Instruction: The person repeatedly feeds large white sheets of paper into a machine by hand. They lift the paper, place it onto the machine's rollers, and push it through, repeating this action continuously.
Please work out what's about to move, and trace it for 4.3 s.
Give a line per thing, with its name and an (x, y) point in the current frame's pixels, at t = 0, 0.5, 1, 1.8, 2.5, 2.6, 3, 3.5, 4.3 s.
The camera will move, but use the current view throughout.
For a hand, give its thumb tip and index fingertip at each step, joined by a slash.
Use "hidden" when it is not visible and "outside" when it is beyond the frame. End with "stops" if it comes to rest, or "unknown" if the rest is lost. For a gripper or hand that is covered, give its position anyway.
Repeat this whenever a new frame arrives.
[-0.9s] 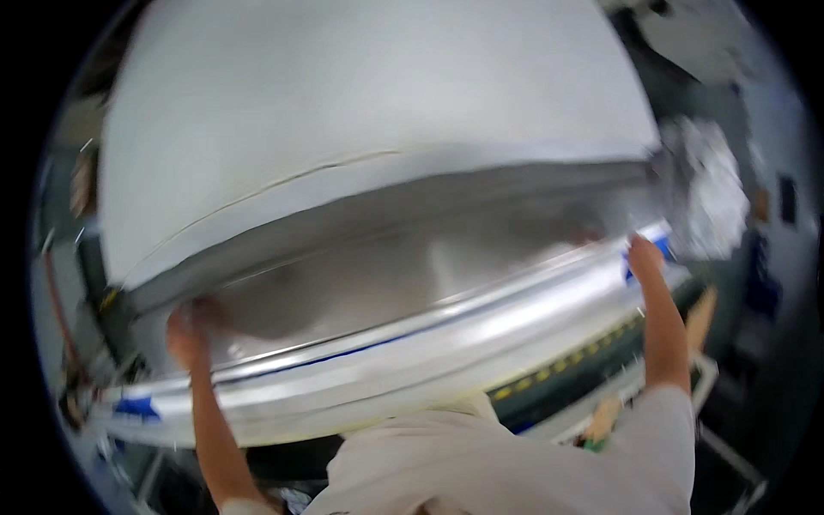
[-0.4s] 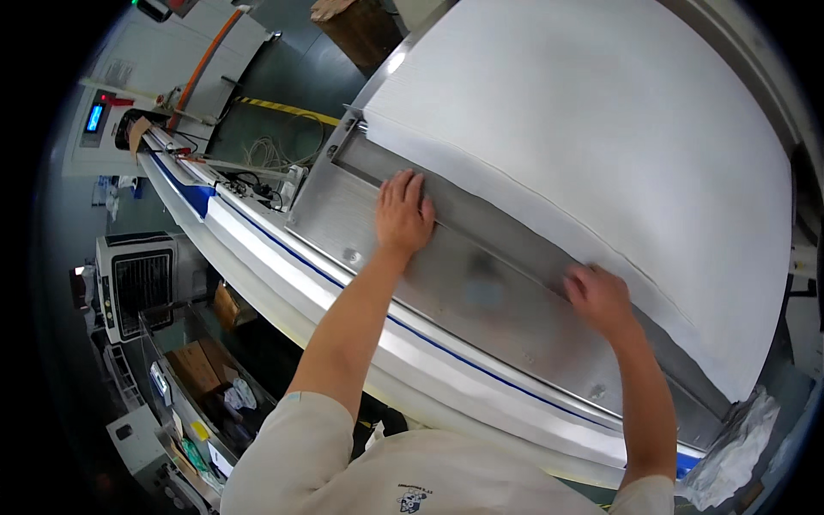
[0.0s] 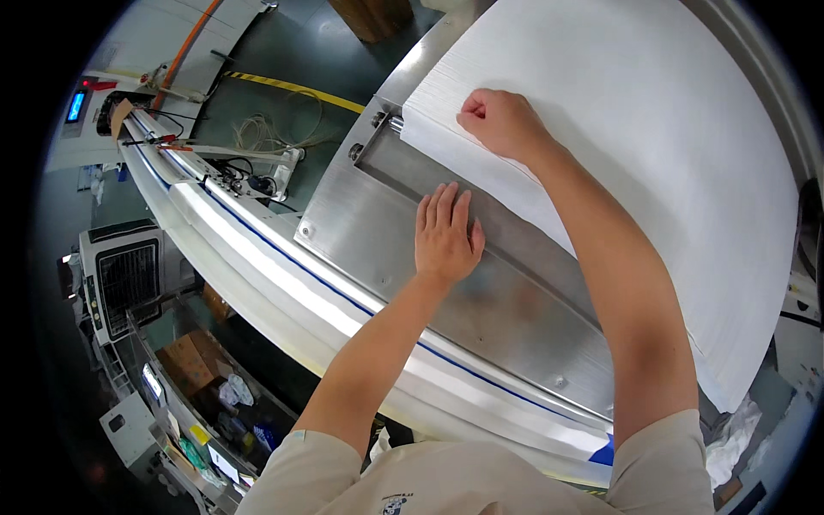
folded white paper strip: (541, 206) (531, 197) (526, 192) (602, 273) (654, 335) (653, 334) (660, 333) (571, 424) (537, 424)
left hand: (473, 221)/(466, 193) (458, 189)/(451, 155) (430, 140)/(433, 110) (387, 150)/(409, 126) (340, 105)/(347, 100) (332, 106)/(337, 102) (352, 120)/(363, 114) (272, 263)/(280, 255) (281, 255)/(274, 236)
right hand: (467, 118)/(471, 117) (468, 107)/(477, 109) (469, 105)/(476, 107) (641, 288)/(645, 300) (719, 401)/(718, 398) (718, 403)/(717, 398) (726, 424)/(728, 415) (683, 472)/(684, 465) (655, 484)/(657, 478)

